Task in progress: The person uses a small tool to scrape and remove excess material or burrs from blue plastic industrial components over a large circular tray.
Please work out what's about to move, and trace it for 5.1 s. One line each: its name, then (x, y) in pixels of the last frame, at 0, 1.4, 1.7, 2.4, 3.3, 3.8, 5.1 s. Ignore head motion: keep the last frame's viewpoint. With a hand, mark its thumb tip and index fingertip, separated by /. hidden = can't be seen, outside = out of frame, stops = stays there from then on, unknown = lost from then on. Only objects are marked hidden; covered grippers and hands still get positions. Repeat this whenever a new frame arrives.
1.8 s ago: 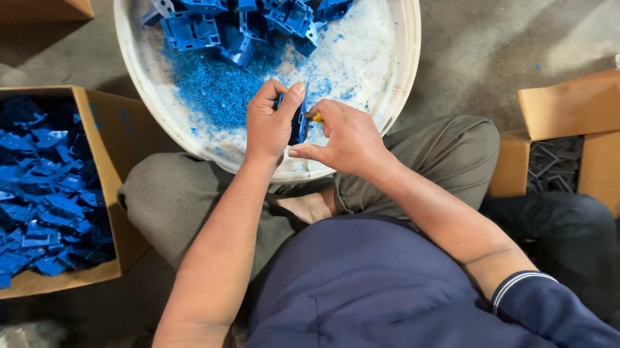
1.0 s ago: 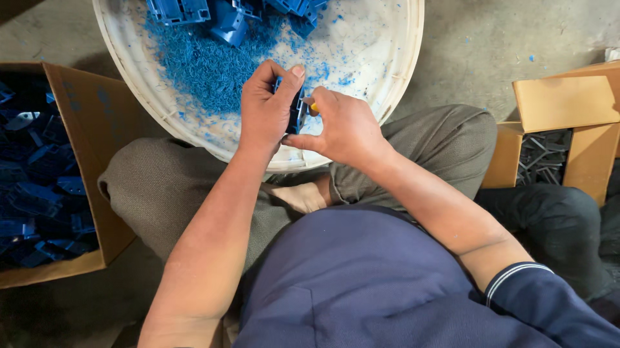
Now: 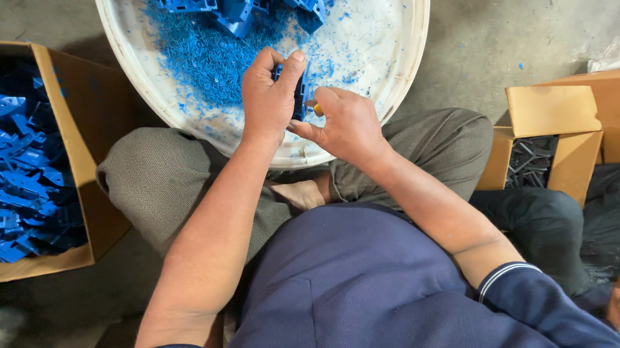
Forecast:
blue plastic housing: (297, 93) (295, 91) (296, 82) (291, 84) (289, 89) (276, 76) (276, 80)
yellow utility knife: (318, 109) (315, 118) (323, 102) (320, 116) (320, 131) (351, 110) (375, 107)
blue T-shaped plastic pin: hidden (306, 69) (306, 69) (306, 69) (306, 69) (311, 76) (375, 159)
left hand: (300, 56)/(287, 79) (286, 52)/(282, 77) (269, 47)/(276, 68) (262, 41)/(268, 67) (276, 45)/(273, 69) (257, 32)/(255, 57) (264, 42)/(262, 58)
right hand: (288, 128)/(318, 106) (288, 124)/(321, 124) (297, 105)/(322, 112) (304, 119)/(316, 119) (298, 134)/(308, 127) (302, 114)/(298, 101) (365, 102)/(360, 89)

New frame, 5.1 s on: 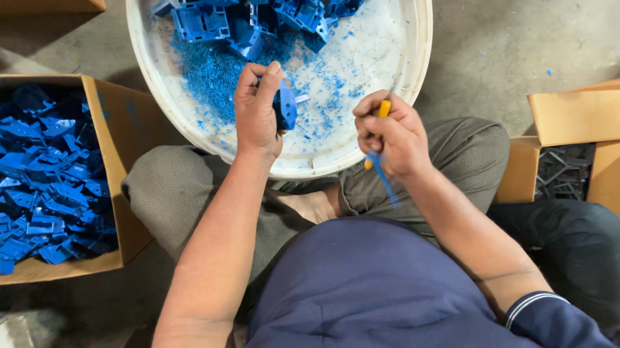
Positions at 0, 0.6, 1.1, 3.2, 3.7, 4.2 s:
yellow utility knife: (379, 126) (367, 133) (367, 118) (372, 129) (376, 126) (374, 124)
right hand: (369, 121)/(363, 110) (355, 137)/(356, 128) (345, 123)/(337, 117) (355, 138)/(347, 129) (360, 136)/(353, 125) (358, 134)/(351, 124)

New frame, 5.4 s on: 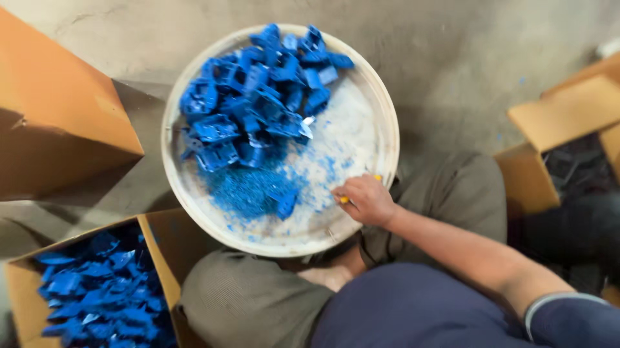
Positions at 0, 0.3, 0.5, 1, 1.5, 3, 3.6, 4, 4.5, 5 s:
blue plastic housing: (283, 200) (283, 200) (283, 200) (283, 200) (292, 177) (291, 173) (303, 181) (311, 181) (309, 179) (295, 177)
yellow utility knife: (356, 191) (358, 195) (356, 197) (365, 193) (359, 189) (377, 199) (356, 214) (339, 219) (360, 213) (375, 176)
blue T-shaped plastic pin: hidden (97, 272) (319, 208) (341, 184) (337, 189) (337, 190) (327, 196) (320, 198) (336, 198) (361, 156)
left hand: (128, 284)/(116, 286) (125, 275)/(98, 276) (320, 210)/(319, 194) (289, 180)/(271, 154) (287, 177)/(284, 162) (268, 143)/(270, 153) (277, 152)/(285, 161) (300, 155)/(293, 162) (293, 149)/(286, 158) (269, 148)/(273, 161)
right hand: (337, 201)/(335, 195) (341, 198)/(340, 190) (343, 212)/(335, 185) (353, 180)/(351, 184) (342, 192)/(348, 188) (353, 191)/(349, 189) (335, 201)/(336, 197) (328, 208)/(327, 201) (341, 206)/(338, 199) (350, 173)/(361, 145)

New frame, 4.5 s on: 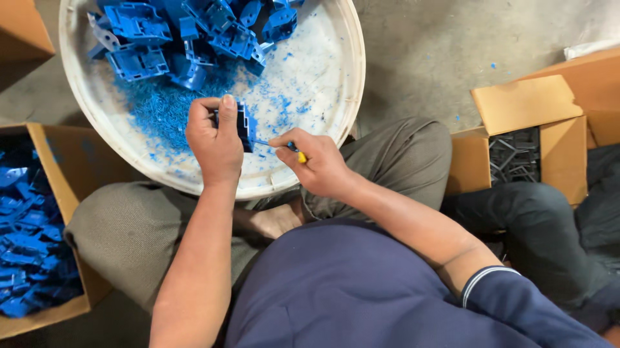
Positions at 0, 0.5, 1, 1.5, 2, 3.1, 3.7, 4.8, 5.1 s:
blue plastic housing: (243, 127) (218, 126) (236, 127) (246, 136) (259, 144) (254, 138) (254, 139) (247, 136) (250, 133)
yellow utility knife: (302, 158) (331, 116) (308, 126) (283, 139) (285, 151) (284, 142) (282, 142) (286, 147) (283, 130)
blue T-shaped plastic pin: (269, 144) (308, 95) (311, 112) stops
left hand: (226, 96)/(224, 107) (194, 96)/(205, 111) (213, 100)/(216, 121) (231, 104)/(227, 126) (246, 113)/(239, 129) (243, 112)/(241, 124) (243, 113)/(240, 126) (237, 111)/(235, 123) (239, 107)/(236, 119)
right hand: (279, 152)/(277, 145) (303, 116)/(310, 81) (276, 136)/(269, 128) (270, 156)/(272, 135) (265, 166)/(283, 150) (261, 165)/(279, 142) (261, 164)/(278, 141) (268, 163)/(288, 156) (262, 142)/(277, 137)

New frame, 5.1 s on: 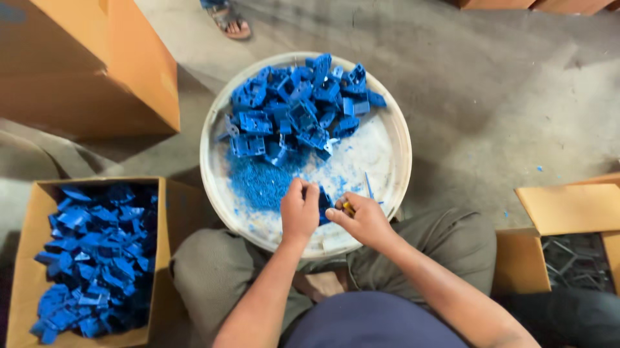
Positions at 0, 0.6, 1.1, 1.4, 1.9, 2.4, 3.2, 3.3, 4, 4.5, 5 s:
blue plastic housing: (323, 205) (319, 187) (291, 179) (306, 185) (318, 191) (315, 191) (316, 189) (316, 187) (316, 183) (321, 190) (320, 187)
yellow utility knife: (347, 206) (352, 228) (346, 245) (335, 217) (326, 220) (331, 215) (336, 207) (339, 209) (340, 199) (331, 211) (334, 207)
left hand: (315, 184)/(311, 193) (301, 181)/(314, 182) (289, 173)/(288, 170) (298, 170)/(294, 174) (311, 176)/(304, 181) (309, 176)/(303, 178) (308, 173)/(304, 177) (307, 172)/(304, 174) (313, 164)/(310, 169) (312, 173)/(309, 180) (309, 171)/(306, 179)
right hand: (328, 213)/(341, 211) (340, 200)/(338, 203) (346, 239)/(336, 226) (340, 223)/(333, 212) (332, 227)/(326, 225) (336, 227)/(332, 214) (339, 219)/(338, 207) (340, 220)/(341, 208) (345, 210)/(338, 201) (337, 220)/(327, 220) (338, 221)/(335, 206)

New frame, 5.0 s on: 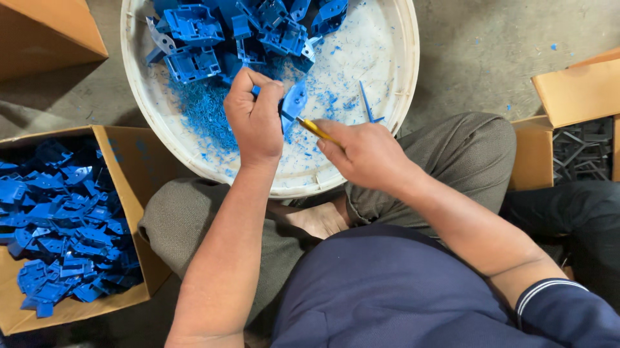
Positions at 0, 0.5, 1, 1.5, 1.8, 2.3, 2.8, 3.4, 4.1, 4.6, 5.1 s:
blue plastic housing: (293, 104) (293, 106) (293, 106) (295, 113) (305, 112) (303, 110) (306, 121) (306, 130) (304, 121) (306, 123) (297, 117)
yellow utility knife: (314, 129) (316, 127) (313, 134) (347, 98) (337, 110) (349, 105) (331, 136) (324, 142) (322, 131) (323, 125) (333, 124)
left hand: (275, 83)/(273, 96) (277, 86)/(274, 100) (276, 87)/(275, 99) (282, 86)/(282, 93) (272, 89)/(303, 74) (332, 132)/(311, 100) (331, 155)/(318, 113) (322, 159)/(321, 123) (336, 146)/(316, 115) (345, 136)/(314, 110) (337, 142)/(308, 105)
right hand: (322, 145)/(315, 127) (322, 145)/(319, 128) (321, 146)/(319, 131) (333, 112)/(332, 118) (331, 101)/(328, 119) (345, 118)/(334, 110) (340, 142)/(336, 129) (330, 151)/(332, 135) (335, 143)/(330, 126) (340, 137)/(330, 119) (339, 133)/(334, 121)

